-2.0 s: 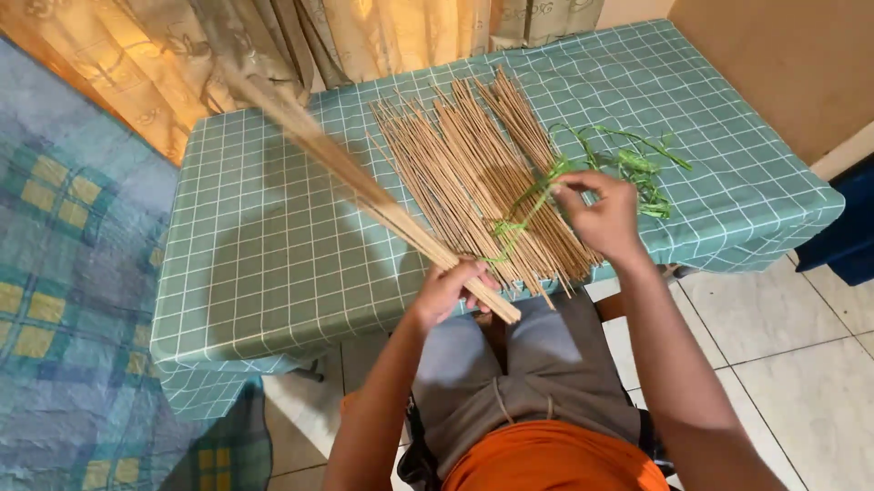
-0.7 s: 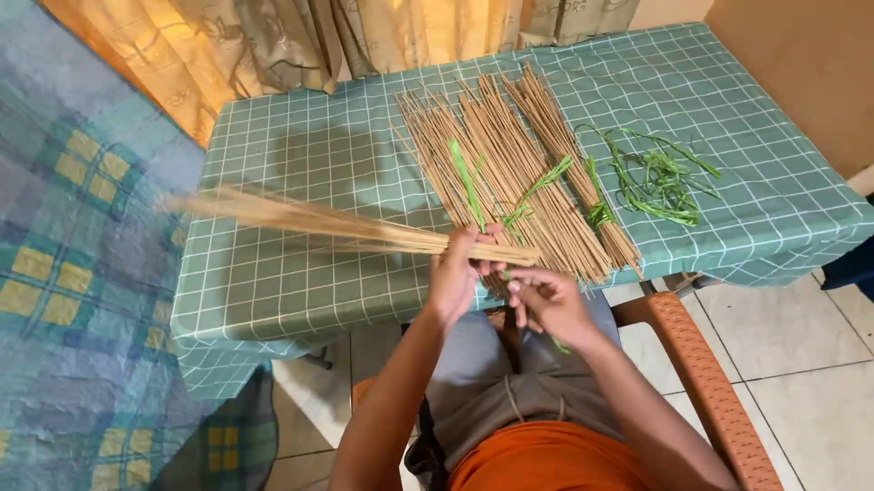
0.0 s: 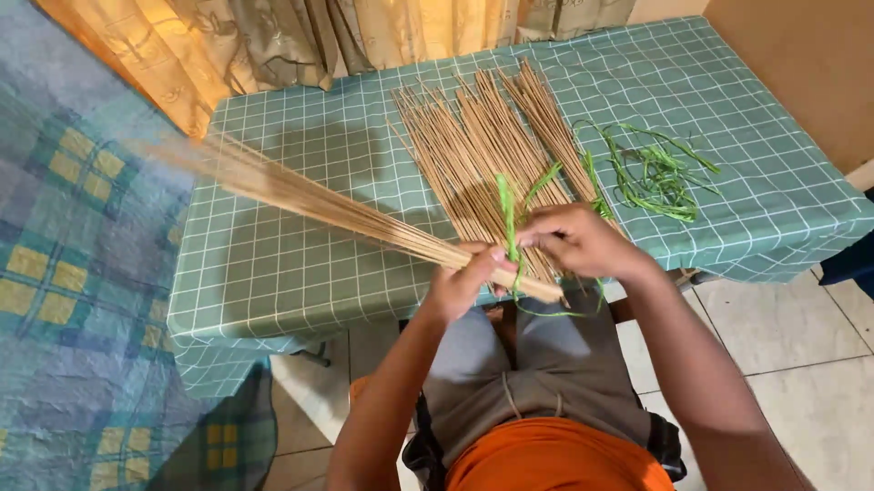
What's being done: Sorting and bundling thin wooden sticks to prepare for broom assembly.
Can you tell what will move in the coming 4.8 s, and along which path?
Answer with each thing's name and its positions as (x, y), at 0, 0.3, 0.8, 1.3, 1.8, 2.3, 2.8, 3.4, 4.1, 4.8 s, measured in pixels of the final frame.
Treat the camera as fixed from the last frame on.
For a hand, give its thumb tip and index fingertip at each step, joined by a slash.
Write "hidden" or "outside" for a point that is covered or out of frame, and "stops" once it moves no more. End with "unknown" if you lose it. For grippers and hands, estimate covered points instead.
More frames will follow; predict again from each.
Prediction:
thick bundle of wooden sticks: (352, 218) (306, 239) (276, 231) (352, 193) (336, 245) (347, 214) (323, 216) (353, 226) (326, 225) (349, 225)
green plastic string: (513, 245) (489, 257) (532, 239) (543, 240) (477, 214) (523, 234) (525, 230) (509, 215) (479, 184) (525, 268)
left hand: (502, 252)/(512, 267) (467, 224)/(475, 234) (488, 239)/(493, 245) (509, 268)/(515, 279) (455, 195)/(476, 197) (509, 230)/(520, 241) (517, 230)/(525, 237) (490, 196)/(502, 210) (451, 168)/(467, 176) (499, 256)/(511, 271)
right hand: (531, 236)/(511, 244) (491, 274)/(481, 275) (587, 179)/(570, 192) (638, 140)/(600, 141) (495, 304)/(485, 304) (554, 181)/(548, 172) (556, 207)/(541, 217) (507, 263)/(499, 273) (508, 280)/(492, 281) (566, 149)/(558, 151)

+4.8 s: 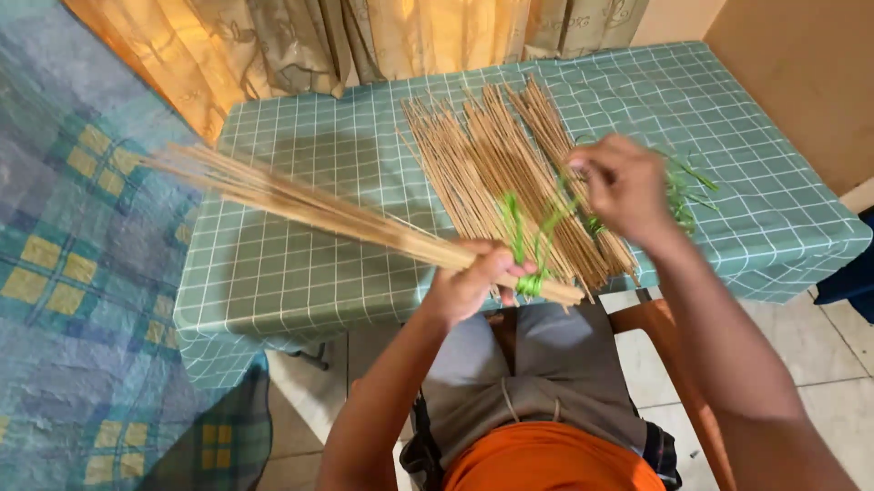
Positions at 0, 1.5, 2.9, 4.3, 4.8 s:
thick bundle of wooden sticks: (362, 225) (354, 205) (349, 206) (336, 233) (356, 250)
green plastic string: (530, 273) (512, 234) (508, 247) (499, 246) (515, 251)
left hand: (506, 260)/(516, 275) (486, 199)/(502, 220) (497, 222)/(503, 234) (494, 244)/(482, 227) (499, 247)/(495, 238)
right hand: (572, 161)/(564, 162) (536, 280)/(502, 269) (543, 273)/(518, 277) (503, 251)/(518, 233) (512, 254)/(527, 235)

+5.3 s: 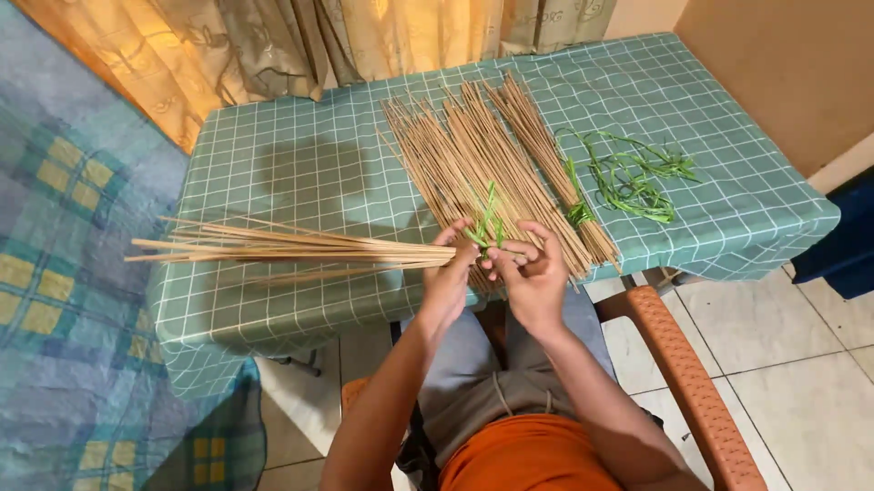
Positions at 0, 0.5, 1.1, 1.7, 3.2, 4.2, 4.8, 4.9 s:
thick bundle of wooden sticks: (335, 250) (326, 265) (302, 270) (318, 254) (315, 249) (310, 227) (327, 222) (332, 217)
green plastic string: (486, 237) (482, 241) (496, 248) (488, 265) (504, 257) (484, 260) (478, 265) (492, 271)
left hand: (479, 242)/(472, 223) (482, 249)/(478, 235) (491, 249)/(490, 251) (479, 249)/(481, 244) (506, 257)/(502, 262) (483, 246)/(479, 247) (458, 237)/(450, 239) (479, 240)/(469, 240)
right hand: (497, 252)/(520, 226) (491, 252)/(490, 242) (497, 255)/(503, 243) (500, 257)/(488, 249) (512, 262)/(503, 244) (499, 258)/(507, 280) (498, 282)/(512, 297) (513, 285)/(520, 288)

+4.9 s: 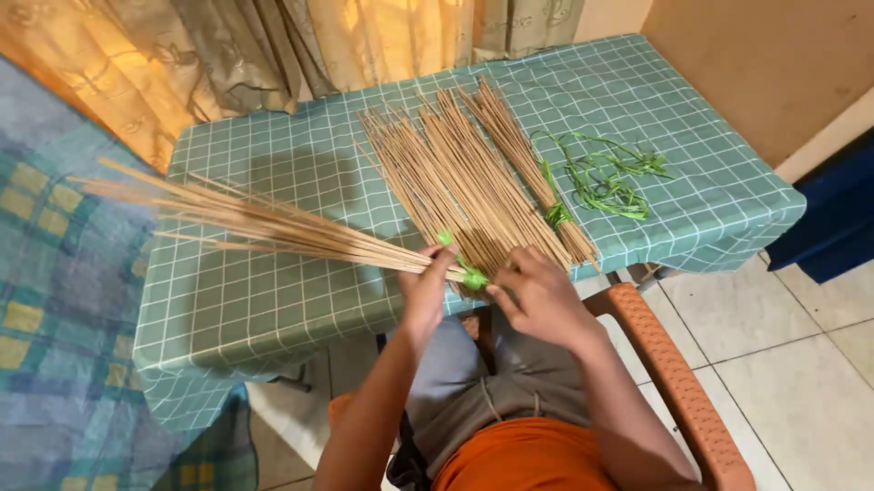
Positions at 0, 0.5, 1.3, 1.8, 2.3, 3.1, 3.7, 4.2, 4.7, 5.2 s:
thick bundle of wooden sticks: (307, 232) (410, 175) (518, 154) (514, 163) stops
green plastic string: (472, 277) hidden hidden (570, 225) stops
small bunch of thin wooden sticks: hidden hidden hidden hidden hidden (384, 182) (395, 151) (412, 162) (416, 162) (415, 154)
left hand: (459, 246)/(450, 246) (463, 256)/(465, 253) (421, 245)/(433, 248) (422, 242)/(443, 254) (433, 246)/(451, 255) (423, 231)/(437, 235) (418, 223)/(440, 217) (407, 224)/(442, 216) (422, 221)/(449, 224) (435, 232)/(455, 235)
right hand: (494, 290)/(501, 292) (490, 272)/(478, 225) (555, 225)/(549, 206) (508, 244)/(504, 227) (507, 230)/(507, 226) (463, 308)/(456, 276) (459, 303)/(457, 286) (499, 260)/(507, 257) (526, 241)/(520, 242) (456, 291)/(452, 293)

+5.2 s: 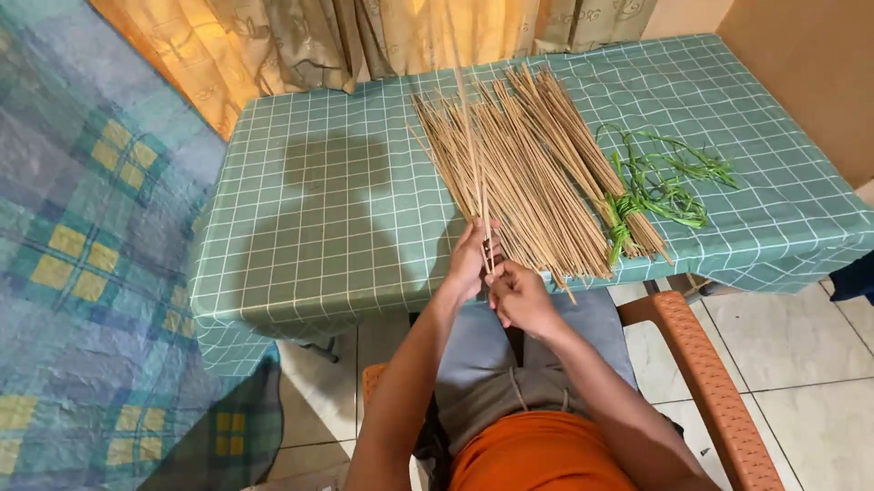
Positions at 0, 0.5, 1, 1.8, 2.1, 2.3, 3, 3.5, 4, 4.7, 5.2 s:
small bunch of thin wooden sticks: (468, 139) (456, 165) (466, 171) (467, 153) (464, 149) (463, 149) (461, 159) (459, 144) stops
left hand: (479, 219)/(497, 224) (486, 223)/(492, 229) (455, 211)/(488, 237) (471, 213)/(493, 229) (472, 214)/(494, 229) (474, 213)/(495, 228) (465, 209)/(501, 223) (473, 214)/(487, 230) stops
right hand: (494, 279)/(489, 279) (488, 295)/(488, 293) (489, 292)/(499, 286) (539, 267)/(552, 260) (553, 251)/(557, 252) (574, 234)/(573, 236) (525, 258)/(533, 265) (491, 284)/(501, 284) (489, 296)/(493, 272) (553, 254)/(553, 245) (554, 259)/(557, 243)

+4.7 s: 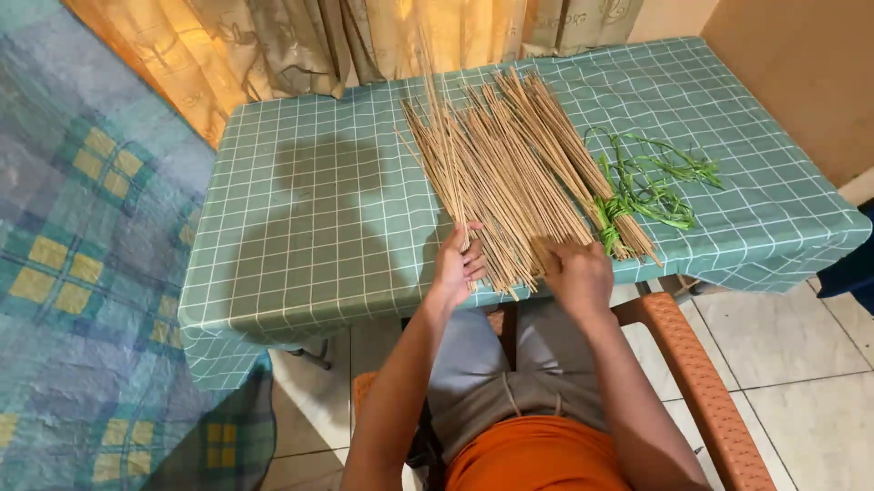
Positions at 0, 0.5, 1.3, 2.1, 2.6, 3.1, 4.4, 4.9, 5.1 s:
small bunch of thin wooden sticks: (444, 150) (447, 153) (447, 153) (445, 156) (430, 165) (441, 155) (458, 135) (433, 141) (443, 146)
left hand: (457, 221)/(479, 226) (460, 222)/(482, 225) (459, 222)/(481, 226) (467, 223)/(480, 239) (459, 222)/(470, 236) (444, 218)/(472, 235) (475, 219)/(485, 252) (447, 216)/(474, 251) (449, 216)/(472, 250)
right hand: (544, 257)/(544, 247) (545, 262)/(547, 245) (574, 244)/(570, 217) (485, 282)/(481, 256) (499, 338)/(505, 320) (484, 280)/(507, 274) (481, 285)/(488, 284) (476, 299)/(485, 274) (479, 283)/(492, 269)

